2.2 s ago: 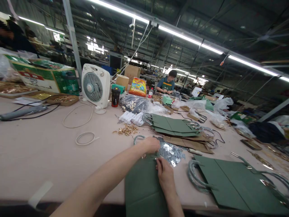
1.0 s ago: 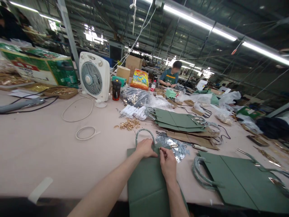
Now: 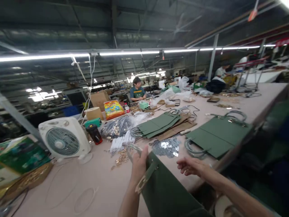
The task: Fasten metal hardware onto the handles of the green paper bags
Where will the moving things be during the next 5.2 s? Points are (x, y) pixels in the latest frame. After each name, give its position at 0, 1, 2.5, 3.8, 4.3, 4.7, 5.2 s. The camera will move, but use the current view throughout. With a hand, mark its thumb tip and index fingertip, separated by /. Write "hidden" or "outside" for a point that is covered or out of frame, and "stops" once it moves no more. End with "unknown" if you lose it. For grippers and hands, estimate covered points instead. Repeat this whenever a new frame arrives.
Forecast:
green bag panel with handle and beige backing: (168, 190) (182, 206) (164, 204) (166, 202) (167, 205) stops
small silver backing plate: hidden hidden hidden (159, 150) (144, 175) (144, 180) (144, 183)
left hand: (149, 148)/(149, 161) (141, 173)/(156, 172) (151, 182)/(152, 172) (156, 185)/(148, 174) (154, 186)/(146, 175) stops
right hand: (186, 159)/(179, 163) (182, 168)/(174, 153) (166, 178)/(163, 163) (159, 151)/(161, 150) (145, 174)/(145, 177) (145, 178)/(144, 182) (148, 180)/(146, 185)

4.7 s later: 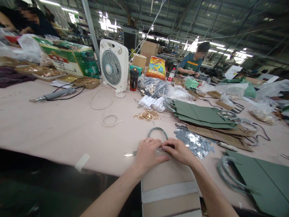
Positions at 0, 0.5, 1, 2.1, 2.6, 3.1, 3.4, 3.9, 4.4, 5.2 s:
small silver backing plate: hidden hidden hidden hidden (207, 151) (200, 146) (182, 144) (182, 148) (177, 147) (178, 148)
left hand: (168, 159)/(164, 145) (168, 157)/(164, 146) (168, 157)/(164, 146) (167, 153)/(163, 144) (166, 155)/(164, 144) (181, 156)/(176, 148) (180, 152)/(176, 149) (182, 155)/(176, 147) (180, 154)/(176, 147) (179, 153)/(177, 146)
right hand: (164, 147)/(161, 149) (166, 152)/(162, 153) (165, 150)/(161, 150) (221, 153)/(215, 149) (208, 153)/(208, 153) (205, 148)/(200, 146) (186, 144)/(182, 142) (186, 147)/(181, 145) (180, 147)/(176, 146) (225, 145)/(219, 142)

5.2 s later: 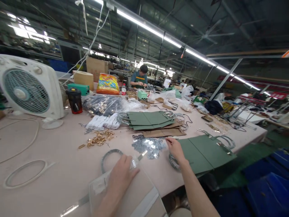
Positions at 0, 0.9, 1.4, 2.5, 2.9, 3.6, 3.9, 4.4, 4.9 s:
hand tool with pale handle: (173, 139) (173, 139) (173, 139) (173, 139) (173, 139) (173, 139) (173, 139) (171, 138) (176, 133)
small silver backing plate: (166, 139) (153, 146) (105, 183) (100, 191) (100, 189) (100, 191) stops
left hand: (135, 168)/(133, 162) (101, 200)/(98, 188) (98, 197)/(96, 197) (99, 201)/(97, 187) (101, 195)/(99, 182) (134, 182)/(138, 166) (135, 178)/(138, 167) (132, 177)/(137, 167) (138, 180)/(136, 168)
right hand: (167, 141)/(164, 140) (151, 150)/(152, 146) (97, 188)/(101, 182) (95, 192)/(94, 189) (101, 205)/(99, 197) (142, 198)/(140, 184) (155, 178)/(152, 169) (170, 132)/(171, 134) (171, 132)/(172, 133)

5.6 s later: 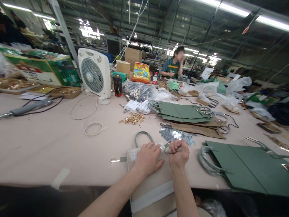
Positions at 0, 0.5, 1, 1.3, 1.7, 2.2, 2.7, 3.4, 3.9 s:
green bag panel with handle and beige backing: (154, 181) (154, 181) (154, 181) (154, 181) (154, 181) (154, 181) (158, 187) (154, 184) (154, 183)
hand tool with pale handle: (174, 150) (168, 151) (170, 147) (165, 142) (167, 145) (168, 145) (191, 158) (163, 154) (161, 154)
left hand: (163, 162)/(162, 152) (163, 161)/(162, 151) (164, 160)/(159, 144) (164, 160)/(159, 146) (164, 160)/(159, 145) (164, 159)/(159, 146) (144, 148)/(148, 143) (147, 155)/(150, 147) (147, 153)/(148, 150)
right hand: (184, 140)/(179, 147) (175, 142)/(171, 150) (176, 134)/(173, 141) (169, 127)/(167, 135) (171, 132)/(169, 140) (171, 134)/(169, 144) (206, 151)/(203, 158) (171, 143)/(167, 152) (166, 143)/(163, 153)

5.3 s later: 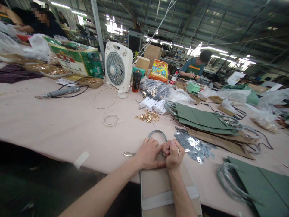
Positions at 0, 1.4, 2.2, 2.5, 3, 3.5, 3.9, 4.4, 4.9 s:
hand tool with pale handle: (169, 153) (172, 150) (173, 154) (170, 158) (165, 156) (170, 151) (163, 148) (169, 150) (163, 150)
left hand: (167, 164)/(165, 149) (169, 170)/(165, 149) (170, 170)/(166, 147) (168, 167)/(166, 147) (166, 165)/(163, 151) (169, 168)/(164, 150) (167, 168)/(160, 152) (168, 168)/(163, 151) (166, 169)/(159, 155)
right hand: (172, 142)/(169, 151) (179, 138)/(176, 148) (179, 142)/(177, 151) (178, 148)/(175, 158) (171, 148)/(168, 159) (176, 137)/(173, 147) (164, 135)/(163, 146) (173, 138)/(170, 146) (165, 139)/(164, 151)

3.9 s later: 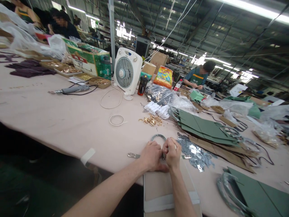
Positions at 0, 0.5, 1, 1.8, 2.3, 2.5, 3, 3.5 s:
green bag panel with handle and beige backing: (167, 187) (167, 187) (167, 187) (167, 189) (170, 194) (167, 188) stops
hand tool with pale handle: (167, 152) (173, 154) (168, 154) (194, 168) (163, 165) (160, 165) (154, 162) (161, 156)
left hand: (169, 172)/(163, 157) (171, 172)/(166, 155) (169, 173)/(162, 159) (167, 171)/(168, 148) (147, 159)/(154, 153) (148, 159)/(154, 153) (149, 157)/(153, 152) (153, 172)/(154, 154)
right hand: (169, 139)/(167, 150) (178, 143)/(174, 150) (170, 143)/(168, 155) (213, 162)/(207, 169) (176, 153)/(169, 162) (172, 156)/(165, 165) (162, 155)/(156, 163) (170, 143)/(164, 151)

